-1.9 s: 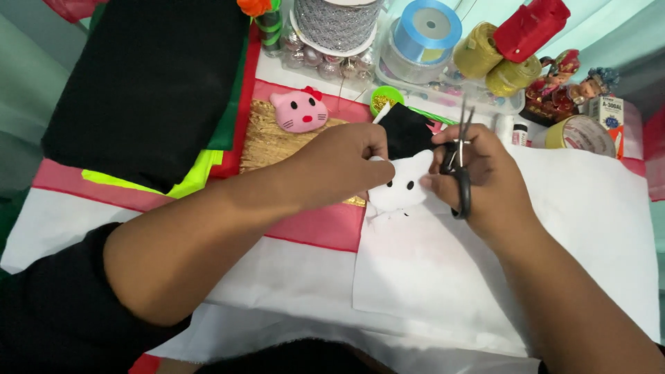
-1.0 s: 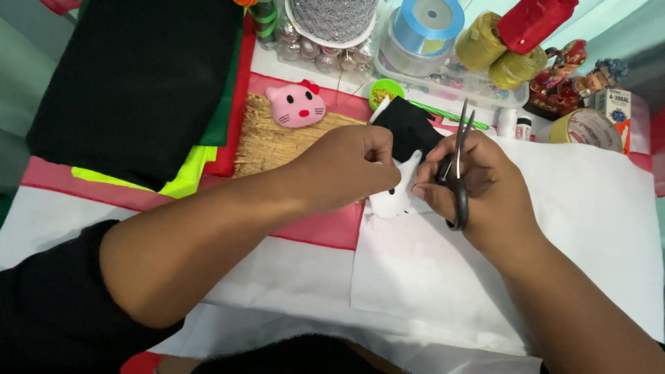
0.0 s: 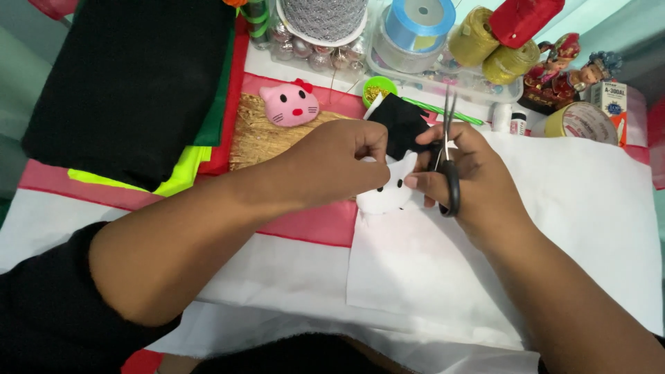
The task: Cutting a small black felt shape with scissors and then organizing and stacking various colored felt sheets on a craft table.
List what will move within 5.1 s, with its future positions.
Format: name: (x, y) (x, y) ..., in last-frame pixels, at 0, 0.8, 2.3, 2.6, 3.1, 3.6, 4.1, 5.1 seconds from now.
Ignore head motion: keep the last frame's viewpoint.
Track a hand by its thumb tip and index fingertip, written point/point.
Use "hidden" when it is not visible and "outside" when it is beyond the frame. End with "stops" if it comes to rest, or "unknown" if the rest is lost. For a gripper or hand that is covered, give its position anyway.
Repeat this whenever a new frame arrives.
black-handled scissors: (445, 158) (481, 143) (478, 144) (473, 149) (484, 146) (482, 146) (491, 148) (466, 156)
white felt cat face: (387, 186) (409, 154) (405, 148) (395, 152) (339, 133) (335, 141) stops
folded black and dark green felt sheets: (130, 85) (130, 85) (130, 85) (130, 85) (130, 85) (130, 85) (130, 85) outside
folded neon yellow felt sheet: (177, 179) (177, 179) (177, 179) (177, 179) (177, 179) (177, 179) (152, 109) (127, 39)
left hand: (376, 172)/(363, 172) (400, 155)/(405, 128) (393, 119)/(391, 131) (380, 120)/(379, 135) (307, 117)/(310, 117) (299, 136)/(314, 122) (235, 137)/(241, 105) (46, 120)/(33, 101)
right hand: (408, 180)/(423, 142) (432, 155)/(462, 133) (430, 156)/(463, 140) (429, 162)/(464, 139) (429, 162)/(460, 140) (428, 162)/(459, 140) (438, 157)/(469, 135) (433, 162)/(456, 142)

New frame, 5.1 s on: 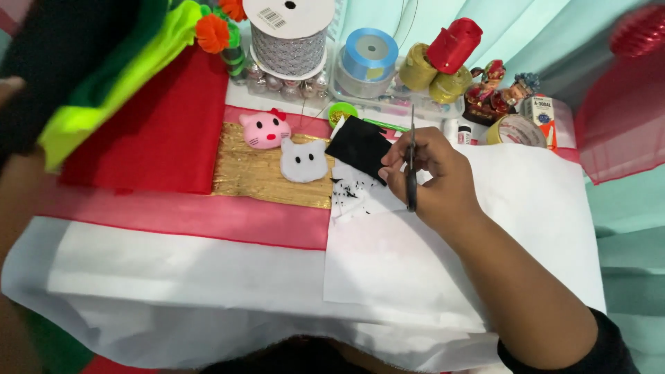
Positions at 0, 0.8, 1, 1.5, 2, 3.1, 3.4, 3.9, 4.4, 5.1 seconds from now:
black-handled scissors: (412, 163) (409, 164) (412, 163) (410, 164) (416, 156) (465, 123) (463, 124) (459, 123) (464, 122) (460, 127)
folded black and dark green felt sheets: (62, 52) (113, 129) (106, 130) (116, 133) (108, 141) (25, 133) (42, 231) outside (85, 270) (168, 305)
folded neon yellow felt sheet: (120, 83) (121, 236) (123, 247) stops
left hand: (41, 157)/(30, 141) (70, 145)/(53, 98) (94, 116)/(64, 70) (134, 124)/(97, 57) (138, 136)/(103, 117) (49, 133)/outside (66, 191)/(43, 97) (225, 322)/(244, 253) (108, 189)/(150, 145) (184, 252)/(156, 209)
right hand: (387, 170)/(401, 152) (384, 173)/(401, 151) (390, 168)/(402, 153) (392, 166)/(400, 153) (391, 164)/(404, 147) (441, 130)/(460, 119) (436, 131)/(456, 118) stops

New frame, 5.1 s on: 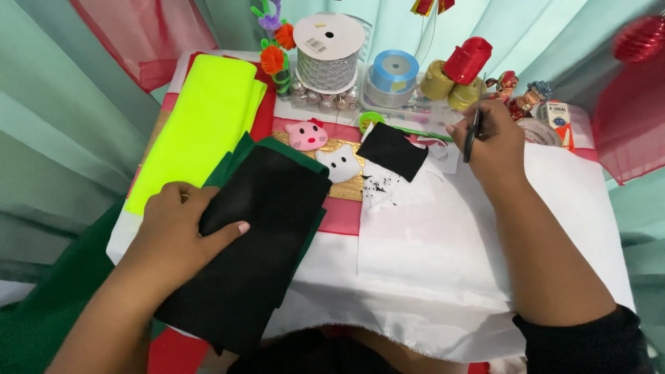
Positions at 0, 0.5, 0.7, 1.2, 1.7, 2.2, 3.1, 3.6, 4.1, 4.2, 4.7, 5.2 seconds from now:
black-handled scissors: (474, 125) (473, 123) (473, 122) (472, 123) (472, 124) (471, 122) (466, 126) (465, 128) (466, 127) (462, 131) (526, 145) (576, 131)
folded black and dark green felt sheets: (249, 241) (270, 250) (294, 249) (242, 195) stops
folded neon yellow felt sheet: (197, 130) (197, 130) (197, 130) (203, 141) (144, 115) (283, 257) (281, 261) (281, 261) (281, 261) (281, 261) (281, 261) (285, 254)
red felt sheet: (264, 114) (264, 114) (264, 114) (264, 114) (264, 114) (264, 114) (224, 117) (142, 88) (173, 87) (277, 101) (458, 124) (504, 103)
left hand: (246, 224)/(223, 194) (252, 227)/(240, 201) (280, 232)/(255, 174) (196, 159)/(165, 125) (144, 140)/(119, 106) (266, 275)/(256, 202) (205, 145)/(189, 135) (92, 98)/(80, 77) (58, 46)/(47, 18) (188, 64)/(147, 3) (403, 181)/(410, 159) (286, 216)/(264, 199)
right hand: (449, 129)/(466, 118) (448, 129)/(465, 117) (449, 129)/(466, 118) (448, 129)/(464, 119) (447, 129)/(464, 117) (446, 128)/(462, 117) (442, 132)/(459, 123) (438, 133)/(458, 123) (439, 132)/(450, 122) (449, 138)/(442, 127) (495, 136)/(462, 93) (545, 105)/(537, 55)

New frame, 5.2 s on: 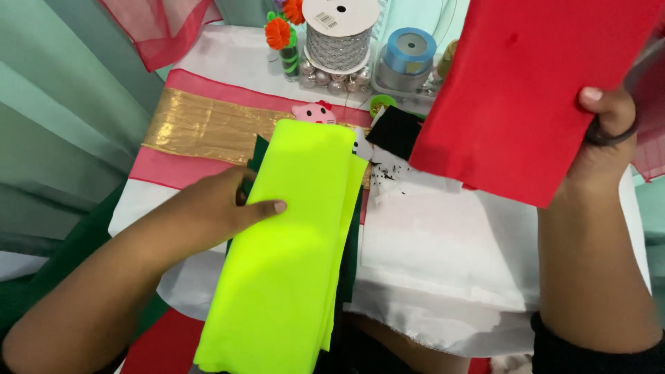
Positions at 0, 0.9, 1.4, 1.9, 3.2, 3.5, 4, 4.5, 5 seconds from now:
black-handled scissors: (613, 123) (607, 119) (602, 117) (610, 119) (605, 115) (598, 116) (591, 115) (597, 115) (605, 115)
folded black and dark green felt sheets: (348, 265) (348, 265) (348, 265) (348, 265) (190, 86) (202, 88) (193, 96) (185, 73) (204, 91)
folded neon yellow felt sheet: (286, 244) (276, 228) (192, 84) (203, 166) stops
red felt sheet: (530, 88) (522, 88) (515, 90) (518, 92) (519, 83) (515, 84) (510, 83) (515, 83) (519, 84)
left hand: (288, 205)/(266, 186) (261, 199)/(253, 179) (184, 50)/(180, 38) (259, 152)/(221, 177) (186, 71)/(178, 45) (204, 72)/(170, 46) (196, 82)/(170, 40) (179, 55)/(182, 26) (199, 88)/(141, 33)
right hand: (580, 92)/(573, 33) (576, 87)/(569, 35) (572, 88)/(569, 34) (577, 92)/(578, 34) (572, 93)/(581, 43) (566, 95)/(572, 47) (557, 97)/(568, 51) (563, 95)/(572, 48) (570, 94)/(571, 43)

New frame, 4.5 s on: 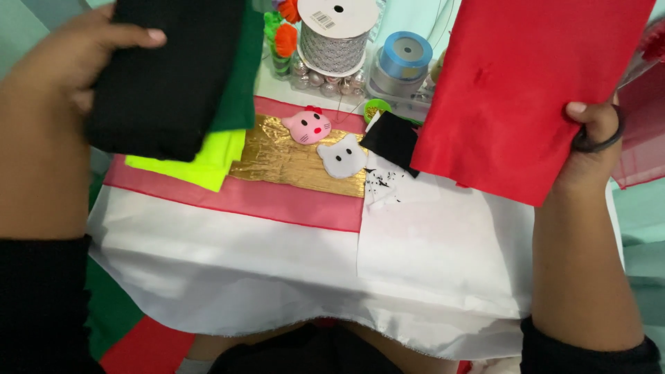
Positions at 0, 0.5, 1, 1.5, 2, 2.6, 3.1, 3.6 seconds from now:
black-handled scissors: (600, 129) (607, 130) (626, 129) (568, 130) (496, 143) (475, 204) (646, 234) (632, 293)
folded black and dark green felt sheets: (171, 68) (190, 86) (190, 80) stops
red felt sheet: (519, 93) (524, 94) (541, 91) (479, 103) (398, 134) (445, 168) (489, 210) (471, 215)
left hand: (164, 46)/(167, 14) (185, 82)/(119, 18) (251, 150)/(227, 71) (386, 137)/(363, 69) (386, 142)/(389, 126) (395, 186)/(432, 148) (382, 196)/(414, 169) (383, 258)/(390, 238)
right hand: (568, 108)/(577, 60) (575, 108)/(576, 56) (595, 108)/(597, 56) (530, 130)/(506, 84) (449, 138)/(478, 105) (432, 214)/(465, 190) (602, 228)/(626, 215) (622, 300)/(602, 280)

